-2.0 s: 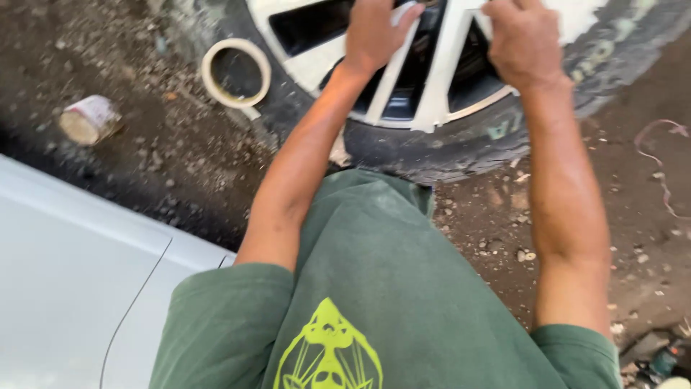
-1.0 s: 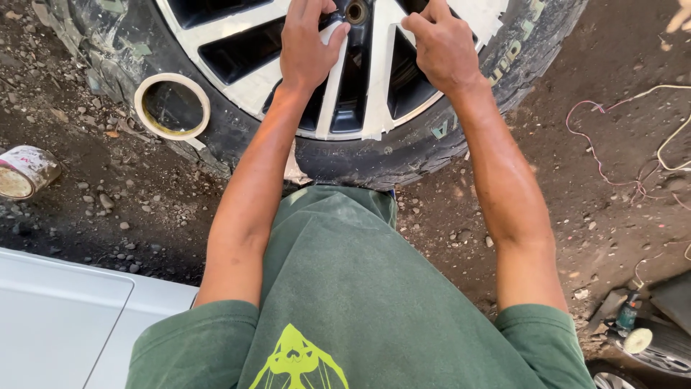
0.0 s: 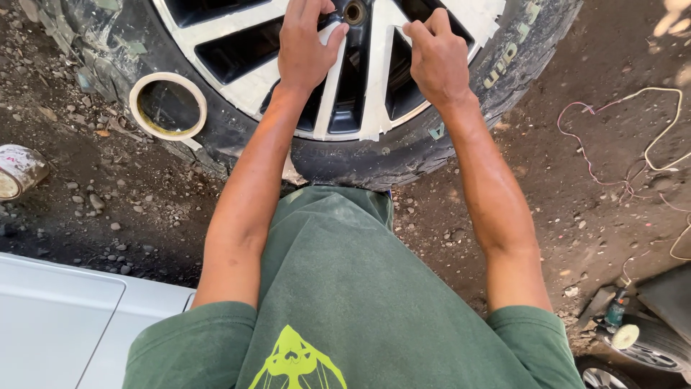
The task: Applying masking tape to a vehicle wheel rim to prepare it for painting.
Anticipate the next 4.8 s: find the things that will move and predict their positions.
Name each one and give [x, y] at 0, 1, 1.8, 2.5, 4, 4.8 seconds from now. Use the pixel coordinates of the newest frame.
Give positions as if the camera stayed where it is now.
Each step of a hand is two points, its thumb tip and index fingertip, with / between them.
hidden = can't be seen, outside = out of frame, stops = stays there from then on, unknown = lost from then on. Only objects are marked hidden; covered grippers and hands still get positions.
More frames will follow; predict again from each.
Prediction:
small metal cutter blade: hidden [422, 74] [423, 58] stops
left hand: [344, 28]/[328, 9] [397, 19]/outside [411, 59]/[405, 4] [414, 59]/[401, 1] [411, 58]/[393, 7] [399, 68]/[381, 21]
right hand: [414, 32]/[408, 29] [415, 84]/[426, 76] [421, 68]/[426, 61] stops

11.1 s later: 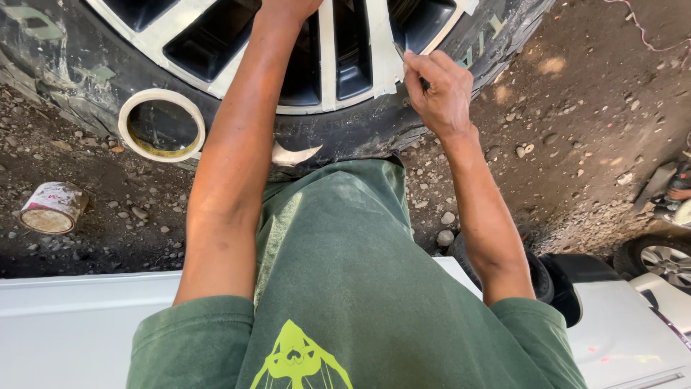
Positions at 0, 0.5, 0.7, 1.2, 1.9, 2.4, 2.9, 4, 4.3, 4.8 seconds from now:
small metal cutter blade: [401, 52] [405, 57] [409, 62] [445, 19] hidden hidden hidden outside outside outside
narrow strip of masking tape: hidden hidden hidden hidden outside [407, 6] [535, 19] [529, 28] [533, 13] outside
right hand: [408, 63]/[408, 53] [412, 69]/[413, 61] [417, 70]/[419, 60] [437, 29]/[430, 10] outside outside outside [516, 9]/[510, 3] outside outside

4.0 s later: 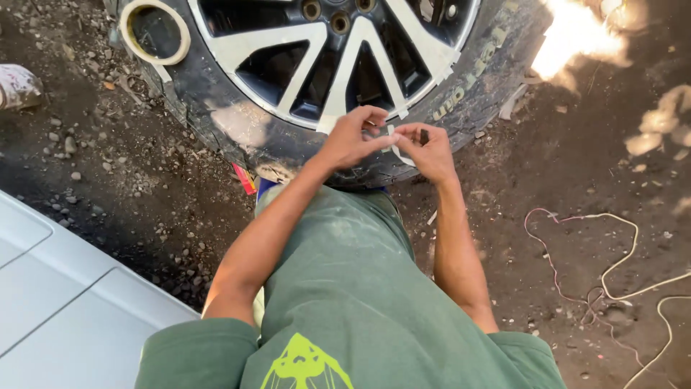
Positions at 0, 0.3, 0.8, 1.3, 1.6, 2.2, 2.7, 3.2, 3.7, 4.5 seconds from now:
small metal cutter blade: [424, 137] [428, 133] [421, 112] [413, 103] [410, 101] stops
narrow strip of masking tape: [397, 149] [405, 147] [391, 108] [386, 97] [386, 95] [385, 98] stops
left hand: [384, 136]/[381, 120] [398, 125]/[393, 125] [384, 96]/[382, 93] [381, 88]/[378, 85] [379, 83]/[377, 79] [382, 86]/[380, 80] [381, 85]/[380, 80] [381, 86]/[379, 81] stops
right hand: [396, 137]/[395, 133] [399, 134]/[398, 127] [397, 110]/[401, 108] [389, 103]/[392, 104] [390, 101]/[395, 109] [391, 102]/[396, 111] stops

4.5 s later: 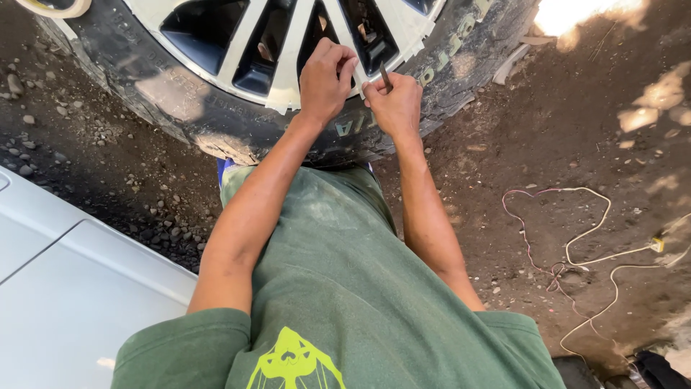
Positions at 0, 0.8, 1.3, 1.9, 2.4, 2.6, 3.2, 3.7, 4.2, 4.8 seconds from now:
small metal cutter blade: [385, 79] [386, 79] [385, 76] [386, 75] [388, 75] [384, 73] [402, 106] [411, 129] hidden hidden
narrow strip of masking tape: [361, 77] [360, 77] [361, 78] [360, 76] [361, 80] [361, 80] [384, 104] [386, 137] [383, 161] [364, 116]
left hand: [355, 58]/[352, 58] [357, 61]/[352, 62] [357, 62]/[350, 60] [364, 58]/[329, 40] [365, 65]/[329, 38] [366, 69]/[328, 38] [364, 83]/[329, 45] [391, 130]/[391, 121] [386, 157]/[385, 146] [349, 110]/[356, 103]
right hand: [365, 83]/[370, 91] [364, 79]/[370, 92] [363, 80]/[370, 92] [364, 79]/[371, 90] [365, 78]/[370, 83] [365, 77]/[369, 84] [386, 93]/[384, 89] [400, 129]/[389, 123] [447, 130]/[452, 102] [374, 114]/[378, 102]

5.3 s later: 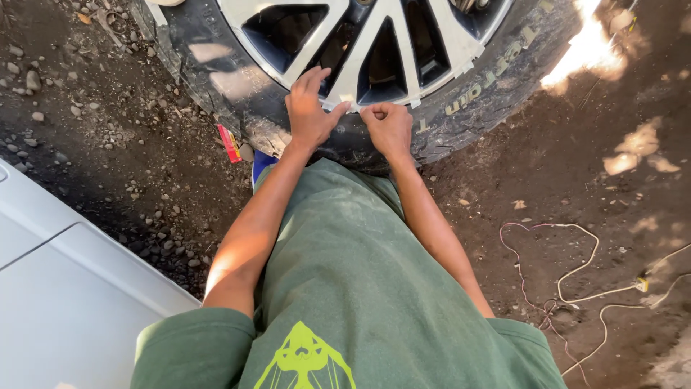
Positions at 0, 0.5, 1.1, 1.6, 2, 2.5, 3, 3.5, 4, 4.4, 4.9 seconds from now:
narrow strip of masking tape: [356, 108] [356, 106] [360, 106] [368, 132] [398, 128] [404, 103] [398, 93] [404, 90] stops
left hand: [347, 106]/[328, 70] [352, 101]/[332, 68] [357, 102]/[330, 65] [358, 106]/[331, 65] [395, 127]/[391, 105] [401, 105]/[399, 97] [391, 87]/[372, 58] [400, 86]/[372, 54] [396, 82]/[373, 56] stops
right hand: [364, 109]/[368, 111] [361, 106]/[368, 109] [359, 106]/[366, 108] [360, 128]/[364, 120] [399, 133]/[399, 120] [405, 109]/[419, 95] [406, 92]/[428, 76] [405, 92]/[417, 84] [406, 92]/[417, 86] [411, 93]/[420, 89] [410, 93]/[415, 98]

